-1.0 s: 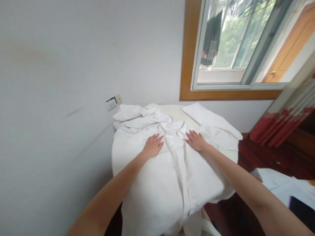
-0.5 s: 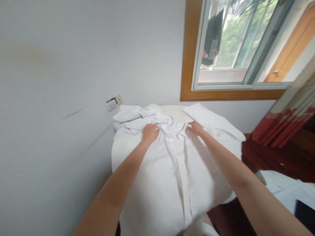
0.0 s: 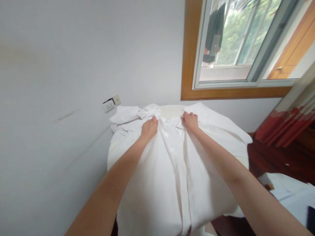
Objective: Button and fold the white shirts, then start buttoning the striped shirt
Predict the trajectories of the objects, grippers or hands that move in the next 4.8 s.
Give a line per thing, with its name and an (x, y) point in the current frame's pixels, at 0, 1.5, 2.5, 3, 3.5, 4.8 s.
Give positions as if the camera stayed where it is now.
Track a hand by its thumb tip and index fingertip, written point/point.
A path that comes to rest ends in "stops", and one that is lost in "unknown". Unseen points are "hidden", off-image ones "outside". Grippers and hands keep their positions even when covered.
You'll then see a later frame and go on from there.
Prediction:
left hand: (157, 120)/(155, 120) (171, 131)/(170, 132) (173, 135)/(174, 132) (174, 141)/(173, 134) (168, 133)/(169, 133) (169, 134)/(169, 133)
right hand: (183, 117)/(184, 116) (180, 132)/(180, 132) (179, 131)/(177, 131) (177, 134)/(177, 133) (176, 133)/(176, 133) (173, 136)/(175, 133)

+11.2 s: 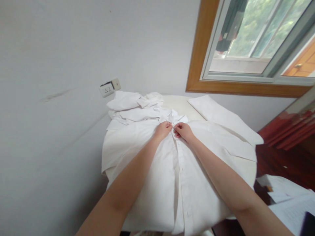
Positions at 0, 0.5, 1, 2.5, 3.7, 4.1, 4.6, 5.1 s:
white button-up shirt: (178, 165) (178, 164) (179, 165) (179, 165) (178, 158) stops
left hand: (171, 126)/(172, 127) (171, 126)/(172, 125) (173, 128)/(172, 126) (158, 122)/(156, 121) (162, 112)/(164, 113) (172, 131)/(172, 134) (174, 134)/(174, 136) (175, 135)/(173, 135)
right hand: (174, 128)/(174, 129) (176, 127)/(174, 126) (173, 126)/(175, 128) (189, 121)/(189, 120) (188, 110)/(188, 108) (180, 132)/(179, 132) (177, 137)/(179, 136) (181, 135)/(181, 137)

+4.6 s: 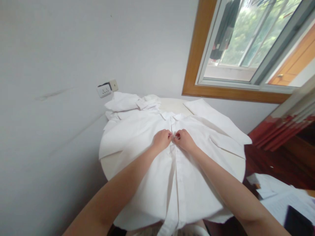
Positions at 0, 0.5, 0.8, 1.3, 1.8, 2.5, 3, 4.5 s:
right hand: (174, 137)/(176, 137) (178, 135)/(177, 137) (179, 130)/(178, 133) (176, 134)/(175, 138) stops

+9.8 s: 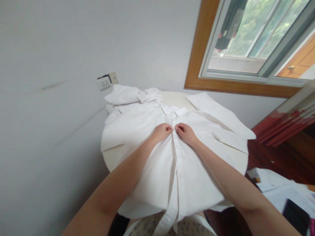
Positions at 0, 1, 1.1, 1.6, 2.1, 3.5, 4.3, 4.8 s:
white button-up shirt: (176, 153) (176, 154) (176, 154) (175, 154) (174, 154) (175, 142) (174, 145) (174, 146)
left hand: (173, 129)/(172, 132) (172, 131)/(171, 131) (173, 131)/(172, 131) (158, 108)/(157, 105) (160, 106)/(155, 109) (171, 124)/(170, 125) (170, 131)/(171, 130) (170, 130)/(171, 130)
right hand: (176, 128)/(176, 131) (177, 130)/(175, 132) (177, 131)/(175, 132) (194, 111)/(191, 111) (196, 110)/(197, 112) (178, 127)/(175, 123) (174, 131)/(177, 131) (173, 136)/(176, 130)

